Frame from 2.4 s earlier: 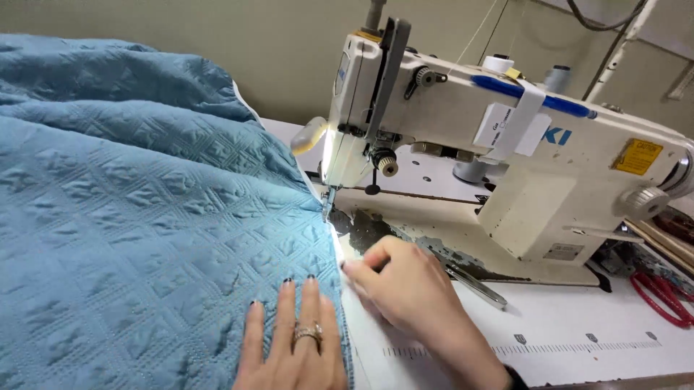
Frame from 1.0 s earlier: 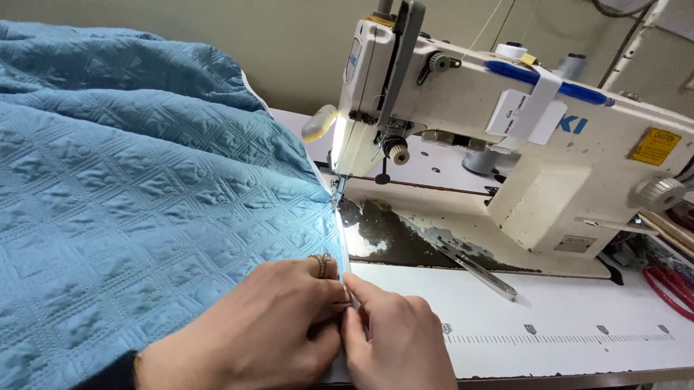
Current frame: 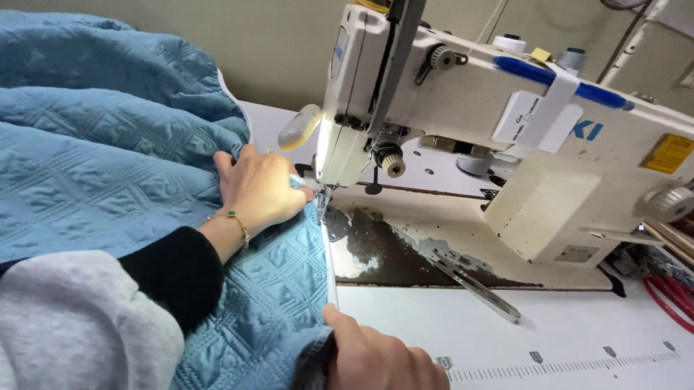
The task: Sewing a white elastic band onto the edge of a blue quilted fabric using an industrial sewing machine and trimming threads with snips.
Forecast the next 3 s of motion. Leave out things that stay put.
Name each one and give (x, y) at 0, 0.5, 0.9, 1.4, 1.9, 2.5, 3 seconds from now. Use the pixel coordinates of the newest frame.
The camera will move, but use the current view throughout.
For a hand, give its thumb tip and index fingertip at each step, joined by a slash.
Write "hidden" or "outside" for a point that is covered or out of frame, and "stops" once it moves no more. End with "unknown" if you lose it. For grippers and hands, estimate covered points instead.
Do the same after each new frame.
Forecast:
blue quilted fabric: (146, 184) (154, 183) (168, 163) (177, 160) (104, 214) (109, 198) (154, 180)
white elastic band: (330, 265) (327, 250) (324, 235) (323, 225) (341, 248) (332, 261) (327, 254)
left hand: (312, 190)/(293, 189) (304, 171)/(290, 175) (300, 156)/(282, 160) (281, 178)/(286, 145) (308, 306)/(316, 305) (327, 325)/(329, 334) (318, 201)/(308, 185)
right hand: (337, 352)/(323, 299) (348, 324)/(324, 282) (349, 287)/(320, 253) (349, 270)/(322, 231) (359, 268)/(343, 271) (346, 325)/(325, 296) (328, 325)/(320, 284)

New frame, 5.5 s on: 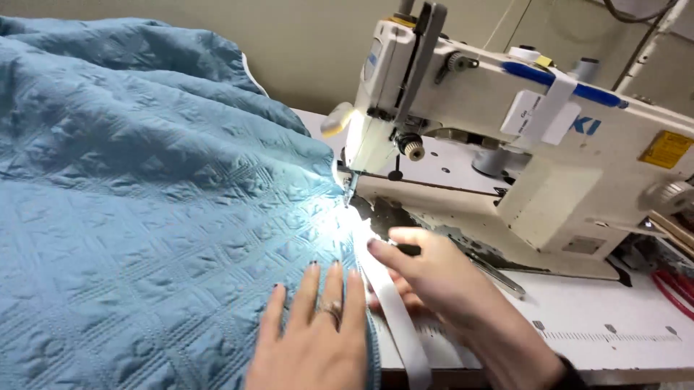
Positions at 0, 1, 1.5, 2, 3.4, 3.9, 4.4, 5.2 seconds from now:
blue quilted fabric: (163, 200) (197, 184) (206, 166) (219, 164) hidden hidden (240, 186) (190, 170)
white elastic band: (385, 292) (365, 244) (360, 240) (359, 227) hidden hidden (389, 286) (380, 218)
left hand: (345, 359)/(349, 347) (365, 302)/(346, 304) (336, 178)/(341, 162) (340, 169)/(328, 166) unknown
right hand: (358, 265)/(364, 263) (374, 308)/(365, 268) (381, 336)/(357, 277) (391, 308)/(358, 255) unknown

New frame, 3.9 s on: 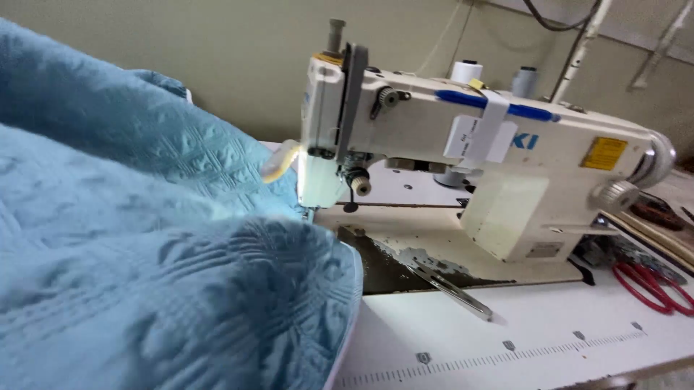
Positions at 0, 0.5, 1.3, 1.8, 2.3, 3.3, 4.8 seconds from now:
blue quilted fabric: hidden (162, 247) (105, 236) (113, 224) (114, 232) (137, 223) (149, 221)
white elastic band: hidden (346, 333) (343, 251) (331, 275) (334, 295) (320, 263) (311, 277)

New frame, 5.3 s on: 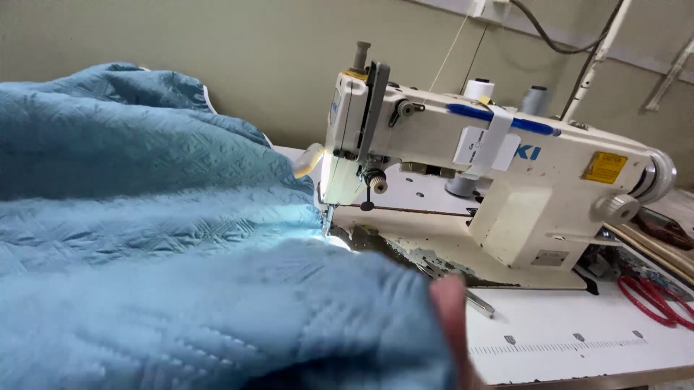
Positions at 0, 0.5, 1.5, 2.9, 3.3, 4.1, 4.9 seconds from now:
blue quilted fabric: (192, 222) (188, 232) (185, 226) (213, 200) (220, 179) hidden (204, 226)
white elastic band: (339, 244) (339, 244) (353, 290) (334, 272) (334, 251) hidden (359, 296)

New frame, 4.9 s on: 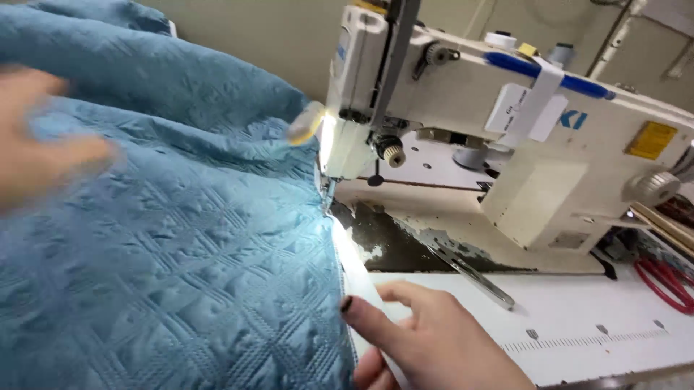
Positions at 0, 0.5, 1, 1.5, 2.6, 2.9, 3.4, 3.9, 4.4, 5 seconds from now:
blue quilted fabric: (173, 206) (146, 200) (145, 217) (140, 207) (184, 162) (177, 154) (153, 194) (148, 214) (151, 206) (152, 218)
white elastic band: (358, 276) (350, 253) (346, 269) (342, 265) (333, 214) (331, 210) (334, 263) (350, 270) (353, 268) (360, 261)
right hand: (362, 286)/(376, 262) (361, 280)/(374, 293) (361, 350)/(354, 303) (355, 376)/(339, 316) (346, 242)/(332, 229) (346, 236)/(331, 220) (355, 281)/(340, 272) (375, 272)/(357, 279) (376, 271)/(359, 272) (376, 263)/(383, 259)

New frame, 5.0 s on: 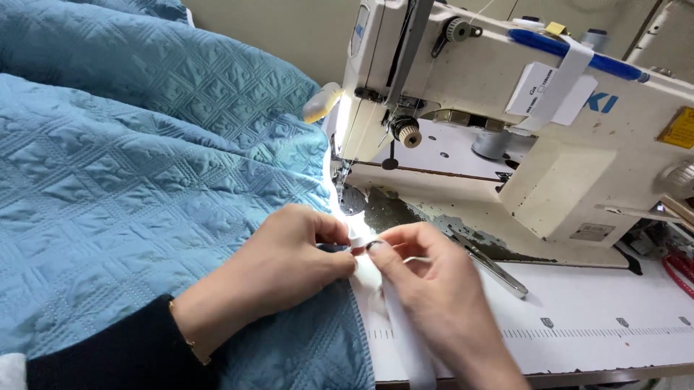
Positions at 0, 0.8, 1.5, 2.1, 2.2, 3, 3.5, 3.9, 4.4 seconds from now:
blue quilted fabric: (163, 190) (166, 198) (158, 194) (153, 188) (157, 189) (163, 190) (154, 168) (142, 156) (172, 147)
white elastic band: (363, 243) (349, 238) (349, 232) (346, 228) (348, 230) (387, 288) (267, 277) (294, 274) (306, 256)
metal thread snips: (490, 265) (373, 291) (368, 277) (355, 264) (369, 276) (403, 249) (301, 286) (356, 197) (341, 211)
left hand: (356, 263)/(353, 269) (331, 269)/(328, 273) (339, 269)/(377, 260) (335, 275)/(377, 256) (336, 275)/(380, 253) (320, 247)/(344, 243) (317, 222)/(274, 218) (303, 192)/(287, 212) (295, 175)/(282, 199)
right hand: (380, 246)/(387, 244) (375, 266)/(343, 253) (361, 243)/(358, 269) (354, 244)/(363, 256) (357, 248)/(368, 258) (375, 253)/(374, 265) (302, 275)/(297, 257) (344, 158)/(310, 163) (316, 193)/(304, 158)

